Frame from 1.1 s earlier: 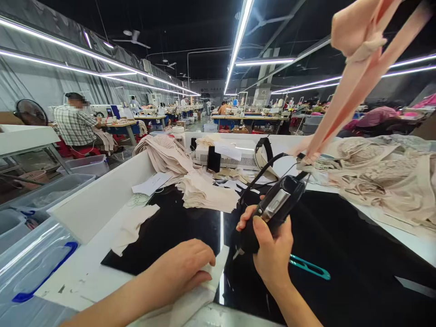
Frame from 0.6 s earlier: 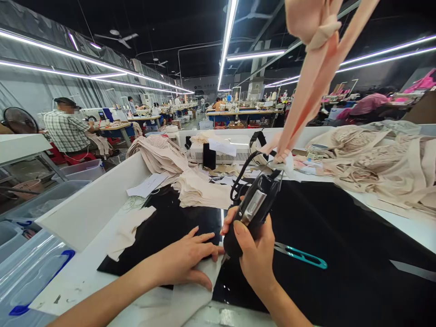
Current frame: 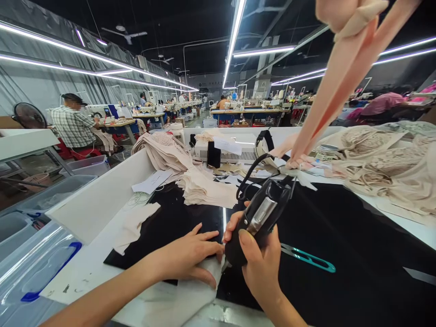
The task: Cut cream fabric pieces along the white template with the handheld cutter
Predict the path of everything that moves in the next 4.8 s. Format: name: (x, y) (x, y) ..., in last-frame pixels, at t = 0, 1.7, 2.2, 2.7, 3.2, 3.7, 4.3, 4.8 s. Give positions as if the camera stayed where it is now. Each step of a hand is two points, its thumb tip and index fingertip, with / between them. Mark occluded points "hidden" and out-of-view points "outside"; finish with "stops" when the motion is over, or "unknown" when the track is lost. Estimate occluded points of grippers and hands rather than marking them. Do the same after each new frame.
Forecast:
black handheld cutter: (259, 216) (275, 223) (268, 214) (262, 205) (257, 198) (266, 202) (267, 205) (260, 211)
cream fabric piece: (191, 296) (199, 285) (202, 286) stops
left hand: (215, 287)/(224, 265) (201, 253)/(213, 251) (202, 257)/(211, 254) (205, 258)/(210, 260) (206, 258)/(211, 260) (205, 260)/(210, 262) (203, 261)/(208, 262) (209, 271)/(211, 273)

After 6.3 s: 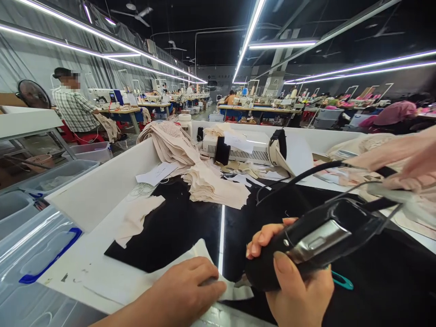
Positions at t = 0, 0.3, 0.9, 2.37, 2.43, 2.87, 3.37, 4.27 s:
black handheld cutter: (313, 241) (290, 235) (281, 225) (373, 197) stops
cream fabric piece: (198, 256) (198, 256) (201, 253) (217, 224) (219, 217) (223, 185) (213, 185) (221, 188)
left hand: (217, 290)/(226, 292) (215, 288)/(225, 292) (213, 289)/(225, 290) (222, 188)/(228, 185) (221, 177)/(227, 174) (214, 163)/(211, 159) (206, 173)/(203, 168) (215, 187)/(215, 178)
right hand: (270, 243)/(283, 225) (255, 237)/(269, 223) (248, 229)/(258, 220) unknown

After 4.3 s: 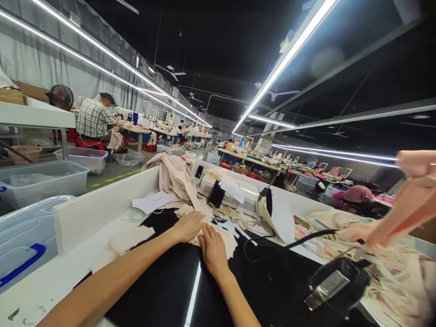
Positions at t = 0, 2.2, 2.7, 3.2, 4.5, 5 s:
cream fabric piece: hidden outside outside (201, 287) (179, 297) (183, 297)
left hand: (205, 228)/(206, 218) (191, 305)/(177, 316) (184, 305)/(178, 316) (193, 288)/(195, 288) outside outside

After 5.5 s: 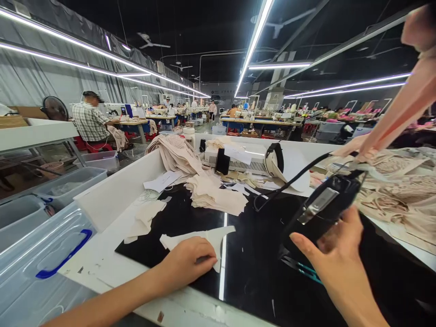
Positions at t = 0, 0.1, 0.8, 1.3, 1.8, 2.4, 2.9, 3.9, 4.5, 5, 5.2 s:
black handheld cutter: (322, 206) (320, 205) (267, 222) (263, 226) (265, 226) (267, 227) (267, 226) (263, 224) (261, 223) (299, 217) (295, 211)
cream fabric piece: (203, 242) (202, 241) (203, 243) (204, 244) (205, 243) (205, 245) (205, 245) (203, 244) (203, 244) (200, 261) (187, 256)
left hand: (214, 259)/(214, 267) (213, 259)/(214, 267) (221, 269)/(221, 275) (223, 270)/(223, 276) (223, 265)/(222, 273) (224, 283)/(228, 279) (224, 283)/(228, 279) (222, 281)/(228, 277) (220, 279)/(226, 274) (216, 301)/(220, 300) (227, 280)/(234, 276)

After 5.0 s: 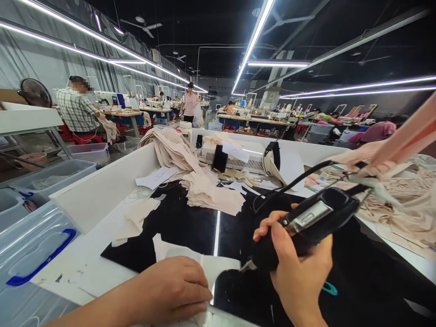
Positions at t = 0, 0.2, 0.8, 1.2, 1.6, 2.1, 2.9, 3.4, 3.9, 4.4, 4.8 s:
black handheld cutter: (307, 223) (300, 216) (297, 215) (293, 215) (293, 214) (294, 220) (299, 229) (276, 220) (288, 223) (292, 229) (281, 230)
cream fabric piece: (194, 263) (180, 259) (177, 260) (176, 259) (176, 260) (176, 260) (175, 258) stops
left hand: (211, 307)/(215, 306) (223, 284)/(230, 279) (232, 276)/(231, 271) (231, 274)/(232, 271) (230, 274)/(231, 272) (225, 275)/(229, 273) (217, 272)/(223, 277) stops
right hand: (268, 219)/(291, 213) (269, 210)/(289, 212) (263, 213)/(284, 209) (262, 213)/(281, 209) (261, 215)/(279, 212) (261, 221)/(278, 219) (264, 225)/(286, 224) (247, 217)/(266, 217) (258, 219)/(278, 220) (258, 222)/(278, 217) (254, 226)/(272, 222)

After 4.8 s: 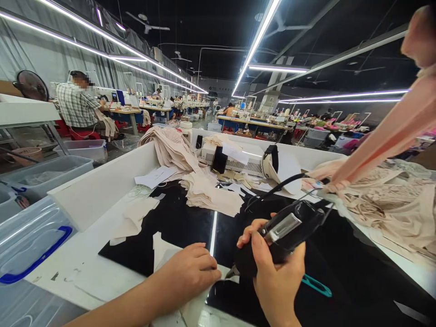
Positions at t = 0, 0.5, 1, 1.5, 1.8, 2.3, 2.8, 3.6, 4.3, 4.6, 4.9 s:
black handheld cutter: (281, 233) (289, 235) (300, 250) (301, 256) (300, 249) (268, 229) (269, 232) (273, 237) (269, 239) (267, 239) (274, 229)
cream fabric piece: (172, 256) (173, 257) (176, 260) (179, 259) (181, 259) (179, 259) (177, 256) (175, 258) (178, 260) (179, 260) (181, 263)
left hand: (215, 275)/(220, 280) (214, 273)/(221, 276) (198, 275)/(211, 277) (214, 295)/(213, 285) (216, 316)/(217, 282) (214, 312)/(218, 283) (207, 308)/(209, 287) (201, 306)/(207, 285) (208, 297)/(209, 284) (206, 294)/(209, 284) (209, 319)/(210, 287)
right hand: (254, 228)/(271, 224) (260, 229)/(278, 228) (258, 240)/(286, 239) (258, 248)/(290, 242) (258, 240)/(288, 233) (240, 226)/(258, 228) (236, 229)/(257, 231) (234, 235)/(258, 236) (238, 233)/(255, 236) (237, 233)/(256, 235) (239, 227)/(261, 225)

